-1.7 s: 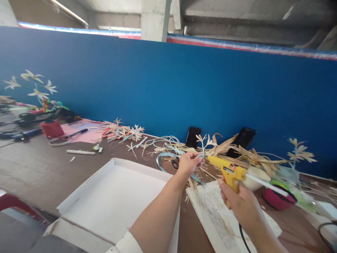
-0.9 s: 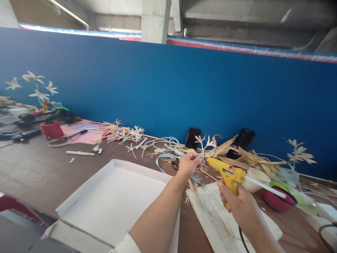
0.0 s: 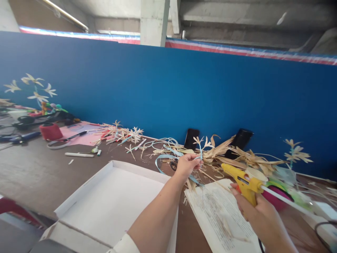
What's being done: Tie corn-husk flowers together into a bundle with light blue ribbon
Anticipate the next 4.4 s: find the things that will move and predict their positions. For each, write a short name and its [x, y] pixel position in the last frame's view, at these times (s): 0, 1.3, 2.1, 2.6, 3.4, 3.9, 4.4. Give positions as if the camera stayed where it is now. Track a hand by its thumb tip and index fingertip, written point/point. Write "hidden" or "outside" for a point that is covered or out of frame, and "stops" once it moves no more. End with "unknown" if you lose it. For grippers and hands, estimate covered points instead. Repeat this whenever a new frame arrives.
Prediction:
yellow hot glue gun: [246, 182] [225, 176] [247, 191] [236, 197] [244, 196] stops
left hand: [203, 159]/[200, 158] [203, 159]/[201, 160] [202, 160]/[200, 159] [203, 160]/[201, 161] [204, 162]/[202, 162] [204, 161]/[201, 161] [203, 165]/[199, 166]
right hand: [235, 189]/[233, 187] [217, 182]/[218, 187] [237, 190]/[238, 190] [234, 193]/[232, 193] [206, 157]/[204, 158] [202, 156]/[202, 157] [202, 161]/[203, 163]

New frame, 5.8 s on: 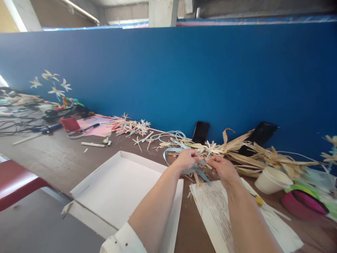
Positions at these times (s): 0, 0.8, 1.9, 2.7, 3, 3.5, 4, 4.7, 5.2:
right hand: [205, 158]/[208, 162] [205, 157]/[206, 159] [204, 155]/[207, 158] [203, 156]/[208, 160] [202, 157]/[207, 160] [203, 156]/[208, 160] [201, 156]/[205, 160] [205, 153]/[204, 154] [205, 154]/[203, 157]

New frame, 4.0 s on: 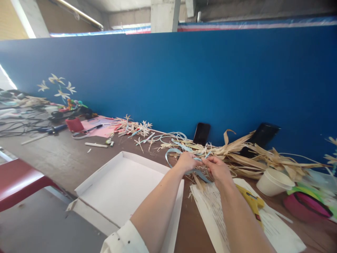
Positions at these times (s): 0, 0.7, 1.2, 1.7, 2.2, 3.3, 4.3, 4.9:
right hand: [202, 156]/[206, 161] [205, 154]/[204, 154] [205, 155]/[204, 158] [204, 158]/[205, 159] [202, 158]/[204, 160] [205, 161]/[207, 162] stops

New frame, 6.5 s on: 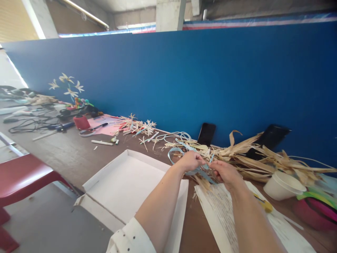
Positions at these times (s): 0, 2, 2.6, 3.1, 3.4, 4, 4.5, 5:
corn-husk flower sprig with blue-wrapped stem: [210, 157] [208, 151] [209, 151] [209, 152] [210, 151] [210, 149] stops
left hand: [205, 163]/[203, 165] [205, 158]/[200, 160] [204, 156]/[200, 159] [204, 156]/[201, 159] [204, 155]/[201, 157] [208, 160]/[205, 159] stops
right hand: [208, 164]/[212, 167] [205, 157]/[207, 160] [207, 158]/[209, 158] [207, 158]/[209, 157] [207, 157]/[210, 155] [207, 156]/[211, 154] [209, 156]/[212, 153] [210, 157]/[213, 154]

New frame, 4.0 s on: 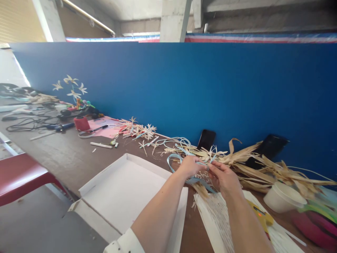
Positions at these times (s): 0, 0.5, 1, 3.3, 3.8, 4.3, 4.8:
light blue ribbon: [173, 157] [173, 156] [174, 157] [181, 171] [180, 170] [182, 172] [176, 158]
single corn-husk flower: [155, 145] [155, 145] [155, 145] [155, 145] [155, 143] [182, 148] [208, 160]
left hand: [208, 168]/[205, 166] [211, 170]/[208, 167] [209, 168]/[207, 167] [154, 147]/[150, 146] [156, 149]/[152, 147] [180, 148]/[178, 150] [206, 165]/[205, 166]

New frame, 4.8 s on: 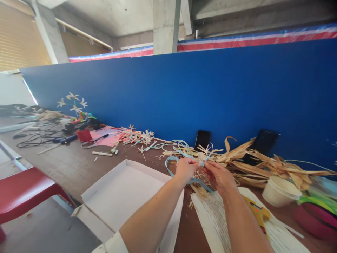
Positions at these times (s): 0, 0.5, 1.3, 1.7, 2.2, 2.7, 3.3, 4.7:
left hand: [200, 164]/[199, 166] [201, 164]/[201, 165] [200, 162]/[202, 164] [201, 161]/[203, 162] [201, 161]/[203, 161] [202, 160]/[204, 161] [198, 162]/[199, 160] [198, 166]/[198, 165]

